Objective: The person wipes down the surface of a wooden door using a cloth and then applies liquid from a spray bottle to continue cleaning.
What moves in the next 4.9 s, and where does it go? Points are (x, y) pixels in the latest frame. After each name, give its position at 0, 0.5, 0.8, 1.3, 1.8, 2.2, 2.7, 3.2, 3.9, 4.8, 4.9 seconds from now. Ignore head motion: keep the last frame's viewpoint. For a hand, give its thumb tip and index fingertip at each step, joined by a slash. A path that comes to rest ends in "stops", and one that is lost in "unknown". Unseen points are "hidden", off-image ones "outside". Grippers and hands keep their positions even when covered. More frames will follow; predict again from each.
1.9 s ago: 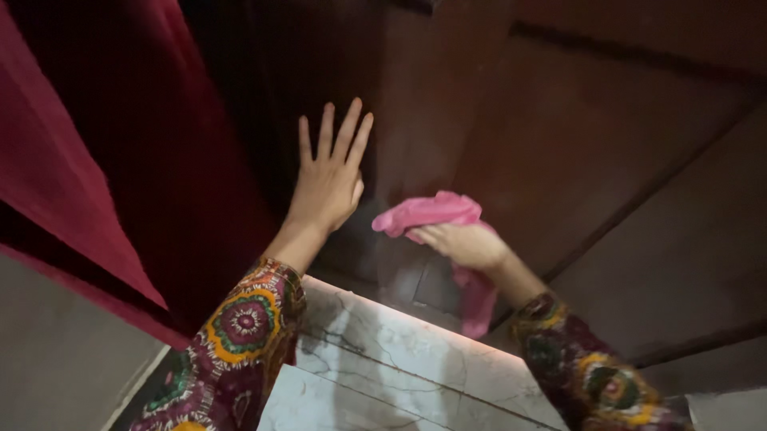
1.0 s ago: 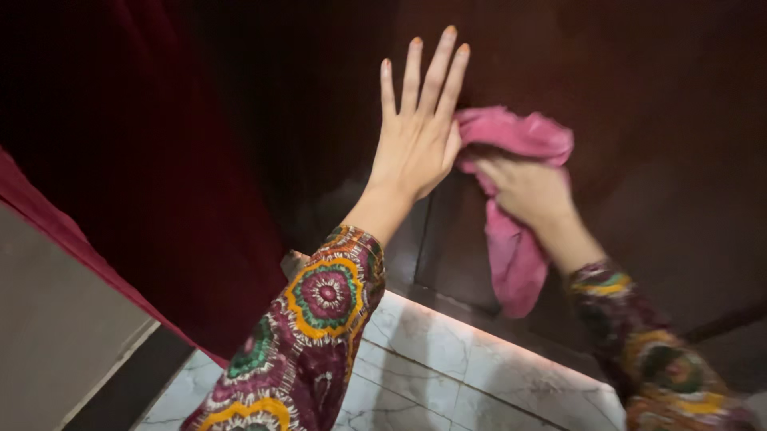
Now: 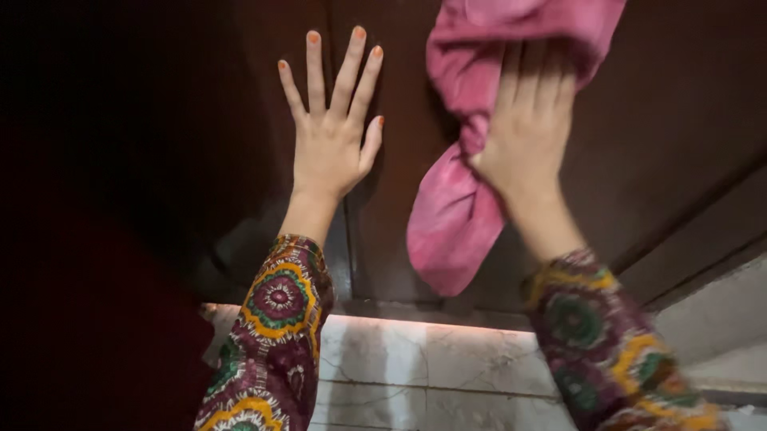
pink cloth: (479, 96) (446, 252) (469, 191) (425, 124) (384, 220) (371, 281) (396, 324) (460, 195) (422, 322) (559, 137) (550, 118)
left hand: (384, 122)/(374, 55) (377, 177)/(381, 50) (370, 179)/(380, 52) (371, 143)/(375, 65) (354, 153)/(353, 115) (344, 180)/(355, 148) (353, 184)/(355, 150) (375, 202)/(398, 175) (380, 205)/(408, 184) (397, 209)/(420, 173) (417, 189)/(441, 143)
right hand: (466, 122)/(516, 51) (453, 264)/(453, 237) (479, 205)/(467, 178) (421, 160)/(421, 124) (377, 249)/(367, 227) (365, 293)/(361, 273) (414, 325)/(410, 323) (443, 226)/(453, 212) (449, 332)/(446, 319) (589, 103)/(604, 49) (546, 135)/(561, 89)

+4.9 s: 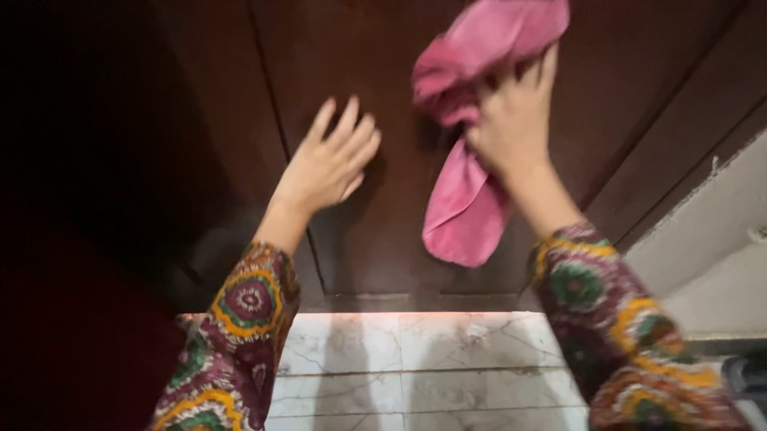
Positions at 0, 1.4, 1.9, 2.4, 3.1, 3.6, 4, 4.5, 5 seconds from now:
pink cloth: (467, 102) (538, 134) (578, 174) (581, 177) (667, 99) (632, 173) (630, 177) (719, 92) outside
left hand: (360, 178)/(375, 132) (438, 153)/(466, 103) (440, 156)/(465, 108) (507, 124)/(535, 84) (577, 100)/(617, 42) (574, 120)/(656, 32) (542, 117)/(645, 44) (583, 123)/(645, 48) (578, 128)/(637, 53)
right hand: (466, 118)/(472, 75) (574, 75)/(614, 30) (550, 184)/(562, 166) (561, 194)/(559, 173) (645, 108)/(661, 96) (610, 172)/(625, 151) (609, 193)/(622, 181) (697, 110)/(721, 93) outside

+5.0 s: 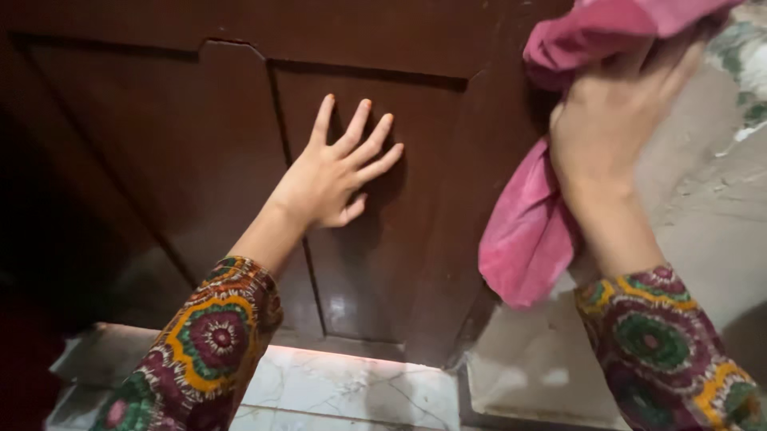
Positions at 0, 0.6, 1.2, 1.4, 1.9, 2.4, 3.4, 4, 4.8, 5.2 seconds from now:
pink cloth: (563, 84) (502, 232) (481, 256) (506, 163) (459, 270) (438, 322) (465, 305) (470, 303) (432, 359) (402, 346)
left hand: (363, 203)/(401, 145) (396, 198)/(421, 142) (415, 203)/(425, 151) (414, 203)/(420, 156) (413, 203)/(418, 161) (406, 210)/(413, 172) (391, 248)/(402, 225) (384, 248)/(400, 228) (377, 284)/(388, 266) (318, 332)/(337, 302)
right hand: (584, 102)/(610, 54) (490, 240)/(486, 225) (465, 260)/(482, 238) (492, 189)/(512, 160) (446, 275)/(466, 254) (434, 321)/(436, 304) (454, 301)/(461, 289) (451, 325)/(457, 312) (442, 377)/(444, 372) (404, 364)/(400, 351)

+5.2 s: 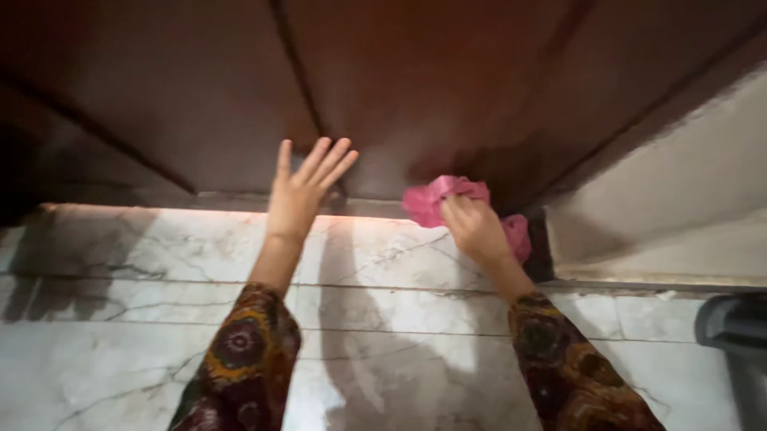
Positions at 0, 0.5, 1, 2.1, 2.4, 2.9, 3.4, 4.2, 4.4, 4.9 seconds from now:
pink cloth: (449, 201) (409, 225) (437, 222) outside (252, 66) (336, 186) (354, 190) hidden hidden hidden
left hand: (335, 193)/(358, 149) (306, 183)/(360, 160) (301, 188)/(359, 165) (224, 121)/(148, 61) (197, 132)/(125, 81) (224, 129)/(166, 82) (218, 179)/(196, 94) unknown
right hand: (453, 223)/(448, 207) (376, 226)/(366, 215) (449, 235)/(446, 227) outside (256, 41)/outside (345, 158)/(287, 158) (353, 220)/(330, 198) unknown

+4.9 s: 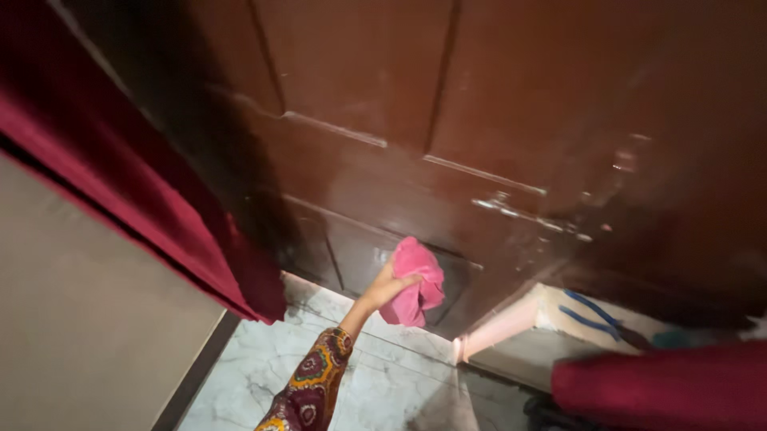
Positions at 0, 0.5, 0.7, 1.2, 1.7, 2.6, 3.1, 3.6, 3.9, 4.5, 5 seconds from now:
pink cloth: (413, 283) (402, 292) (396, 302) (471, 310) (535, 319) (588, 351) (479, 380) (474, 392) (433, 410) (421, 402) (425, 376)
clear plastic bottle with blue liquid: (674, 340) (674, 340) (674, 340) (674, 340) (674, 340) (704, 345) (545, 342) (487, 330) (467, 368) (463, 357) (450, 325)
white spray head with tube: (757, 326) (757, 326) (757, 326) (757, 326) (757, 326) outside (590, 291) (515, 291) (473, 316) (495, 315) (486, 296)
left hand: (419, 278)/(412, 243) (408, 283)/(399, 248) (404, 287)/(395, 250) (478, 301)/(476, 267) (544, 324)/(539, 299) (588, 334)/(595, 333) (514, 340)/(483, 348) (513, 356)/(475, 313) (470, 387)/(450, 350) (462, 385)/(467, 338) (460, 356)/(444, 309)
right hand: (441, 337)/(434, 326) (458, 362)/(456, 341) (474, 361)/(474, 340) (537, 356)/(544, 329) outside (742, 343)/(743, 327) (575, 319)/(567, 300) (494, 300)/(491, 291) (456, 331)/(458, 331) (494, 340)/(484, 298) (480, 312)/(485, 277)

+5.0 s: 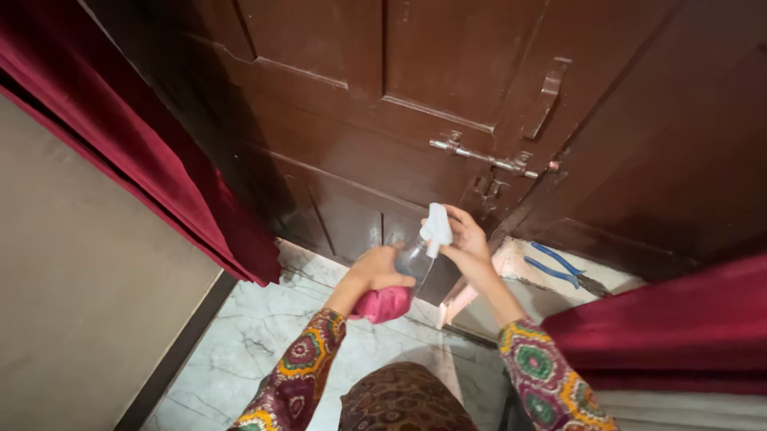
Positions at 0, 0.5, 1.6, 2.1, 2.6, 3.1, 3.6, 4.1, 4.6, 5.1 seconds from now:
pink cloth: (382, 303) (376, 310) (392, 308) (396, 305) (402, 303) (415, 307) (436, 303) (441, 301) (442, 303) (452, 304)
clear plastic bottle with blue liquid: (412, 263) (421, 288) (429, 284) (430, 279) (437, 273) (444, 274) (457, 262) (460, 257) (462, 260) (475, 258)
white spray head with tube: (436, 227) (454, 231) (589, 204) (622, 208) (634, 270) (621, 269) (610, 280) (620, 290) (616, 278) (623, 273)
left hand: (413, 284)/(404, 246) (410, 299)/(421, 272) (420, 300)/(420, 265) (424, 296)/(425, 266) (432, 295)/(432, 262) (446, 294)/(442, 261) (466, 284)/(452, 248) (470, 279)/(452, 244) (473, 282)/(457, 249) (483, 281)/(470, 246)
right hand: (432, 243)/(439, 212) (459, 249)/(438, 218) (565, 215)/(569, 195) (595, 217)/(606, 198) (623, 261)/(622, 259) (582, 256)/(585, 256) (574, 275)/(579, 276) (576, 280)/(584, 283) (582, 283)/(591, 283) (491, 288)/(494, 247)

